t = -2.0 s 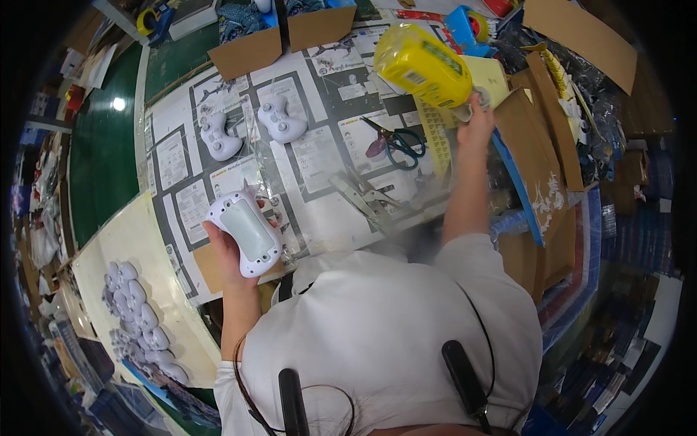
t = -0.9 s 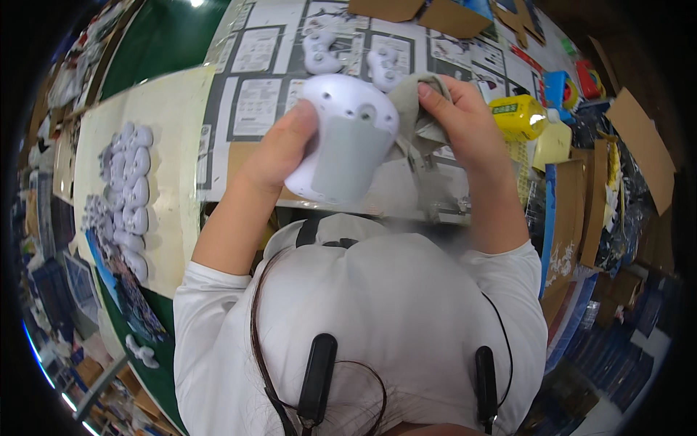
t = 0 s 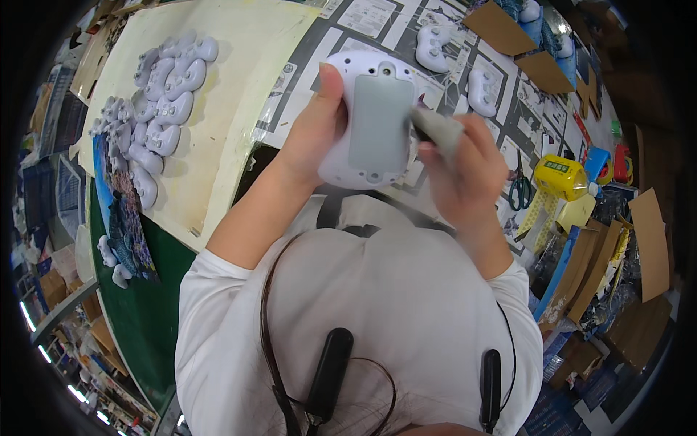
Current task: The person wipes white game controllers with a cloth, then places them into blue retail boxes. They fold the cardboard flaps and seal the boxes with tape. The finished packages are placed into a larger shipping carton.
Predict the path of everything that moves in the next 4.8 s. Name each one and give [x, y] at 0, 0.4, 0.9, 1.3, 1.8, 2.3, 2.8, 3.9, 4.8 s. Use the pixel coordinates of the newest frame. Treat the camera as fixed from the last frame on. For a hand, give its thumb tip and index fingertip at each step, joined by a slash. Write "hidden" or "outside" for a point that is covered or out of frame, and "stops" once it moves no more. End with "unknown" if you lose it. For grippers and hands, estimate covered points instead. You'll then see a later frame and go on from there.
white game controller with grey back panel: [370, 120] [373, 119] [375, 115] [378, 113] [359, 103] [363, 76] [371, 62] [362, 61] [358, 71]
grey wiping cloth: [438, 130] [426, 130] [412, 152] [435, 86] [385, 82] [445, 70] [438, 80] [464, 67] [444, 72]
left hand: [314, 55]/[399, 78] [334, 52]/[396, 85] [338, 47]/[397, 77] [342, 44]/[406, 77] [325, 33]/[383, 53] [303, 18]/[377, 30] [343, 39]/[356, 44] [297, 26]/[392, 34] [316, 33]/[363, 42]
right hand: [418, 151]/[427, 129] [401, 181]/[414, 179] [411, 188]/[413, 177] [412, 150]/[416, 141] [366, 136]/[362, 108] [479, 90]/[441, 55] [393, 115]/[404, 66] [497, 91]/[476, 61] [482, 93]/[456, 78]

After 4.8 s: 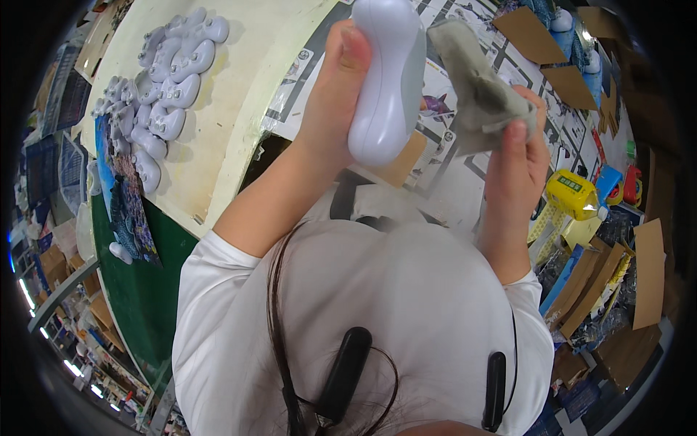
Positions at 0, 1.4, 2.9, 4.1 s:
white game controller with grey back panel: [387, 78] [364, 75] [387, 80] [412, 100]
grey wiping cloth: [481, 93] [419, 96] [441, 97] [483, 110]
left hand: [343, 31]/[393, 43] [343, 38]/[402, 47] [413, 94]/[376, 35] [394, 135]/[376, 48]
right hand: [520, 125]/[492, 100] [394, 154]/[399, 107] [442, 130]/[444, 117] [490, 126]/[461, 94]

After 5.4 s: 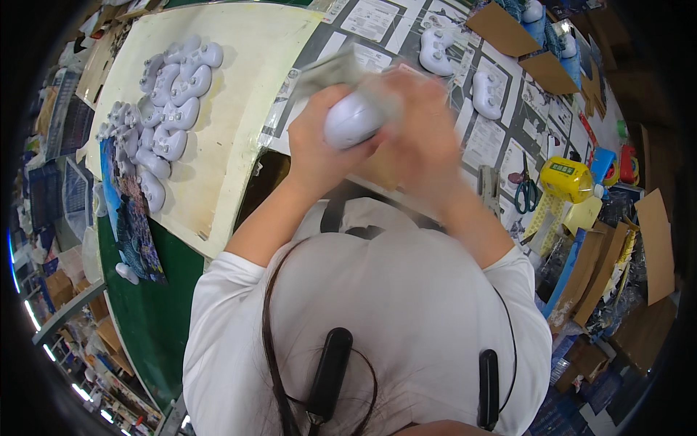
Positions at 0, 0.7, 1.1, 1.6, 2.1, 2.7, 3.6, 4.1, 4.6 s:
white game controller with grey back panel: [355, 118] [351, 110] [377, 103] [386, 85] [389, 86] [362, 109] [362, 82] [367, 55] [361, 71]
grey wiping cloth: [340, 74] [359, 64] [420, 82] [459, 81] [449, 65] [393, 94] [406, 62] [467, 89] [409, 69]
left hand: [376, 136]/[351, 94] [380, 120]/[366, 77] [386, 129]/[360, 78] [373, 106]/[358, 69] [355, 93]/[372, 89] [343, 100]/[359, 98] [320, 80]/[346, 78] [281, 53]/[355, 66] [365, 95]/[344, 60]
right hand: [382, 137]/[379, 110] [366, 132]/[370, 113] [447, 112]/[428, 83] [482, 111]/[456, 78] [462, 90]/[439, 70] [375, 140]/[387, 100] [376, 113]/[385, 83] [485, 120]/[463, 87] [402, 70]/[394, 55]

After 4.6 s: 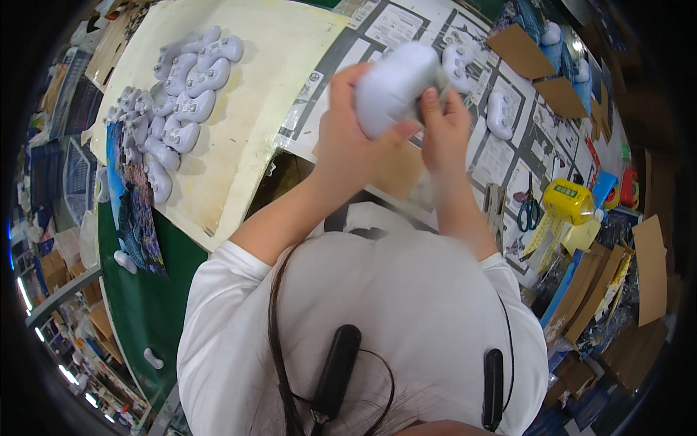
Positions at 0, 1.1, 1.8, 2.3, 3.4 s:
white game controller with grey back panel: [394, 87] [318, 216] [272, 260] [289, 300] [258, 354]
grey wiping cloth: [438, 89] [410, 206] [323, 246] [267, 272] hidden
left hand: [403, 115]/[382, 75] [321, 245]/[362, 243] [285, 288]/[315, 291] [292, 316]/[322, 317] [277, 354]/[243, 357]
right hand: [432, 89]/[424, 73] [454, 209]/[402, 195] [491, 144]/[499, 143] [300, 272]/[268, 279] [404, 128]/[399, 119]

